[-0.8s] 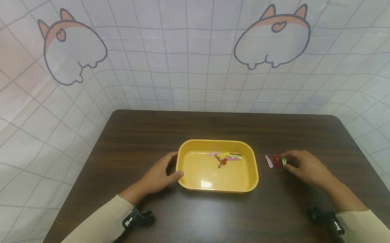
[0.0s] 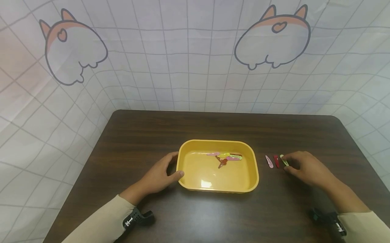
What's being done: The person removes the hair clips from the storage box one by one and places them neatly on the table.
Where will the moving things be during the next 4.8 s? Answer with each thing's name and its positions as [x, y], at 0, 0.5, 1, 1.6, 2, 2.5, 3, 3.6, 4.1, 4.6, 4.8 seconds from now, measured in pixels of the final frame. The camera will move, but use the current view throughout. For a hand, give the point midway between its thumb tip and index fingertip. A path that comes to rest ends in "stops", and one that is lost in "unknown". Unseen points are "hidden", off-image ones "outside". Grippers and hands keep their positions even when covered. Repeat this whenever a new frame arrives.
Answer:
right hand: [279, 162] [280, 162] [281, 155] [256, 148] [241, 152] [228, 159] [222, 164] [220, 163] [221, 164] [221, 162] [221, 161]

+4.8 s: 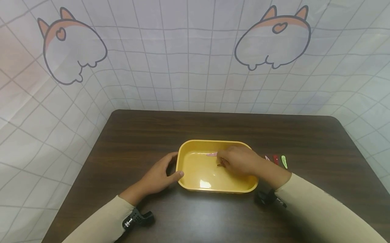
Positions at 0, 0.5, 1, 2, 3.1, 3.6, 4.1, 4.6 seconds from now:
red hair clip: [221, 164] [222, 163] [222, 161] [240, 152] [267, 150] [282, 151] [288, 154] hidden
right hand: [220, 161] [219, 161] [220, 159] [237, 153] [262, 151] [276, 150] [284, 153] unknown

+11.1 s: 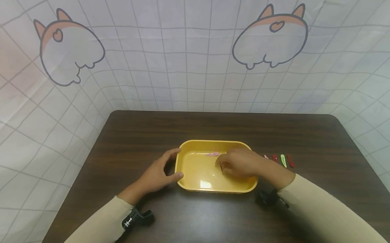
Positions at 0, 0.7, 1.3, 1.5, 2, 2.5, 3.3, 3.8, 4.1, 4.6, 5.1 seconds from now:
red hair clip: [221, 165] [221, 166] [221, 166] [221, 166] [222, 163] [221, 159] [236, 155] [249, 153] [258, 153] [270, 153] hidden
right hand: [221, 166] [222, 166] [223, 169] [223, 169] [221, 166] [219, 159] [233, 155] [245, 153] [254, 154] [265, 155] unknown

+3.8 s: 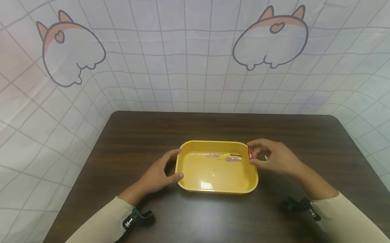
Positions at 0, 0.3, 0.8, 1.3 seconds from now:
red hair clip: [250, 153] [258, 153] [270, 154] hidden
right hand: [246, 154] [254, 154] [265, 155] unknown

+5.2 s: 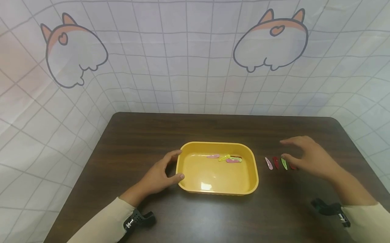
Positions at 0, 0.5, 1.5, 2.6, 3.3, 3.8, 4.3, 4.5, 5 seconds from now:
right hand: [278, 150] [253, 151] [224, 159] [217, 163] [215, 167] [218, 165] [218, 170] stops

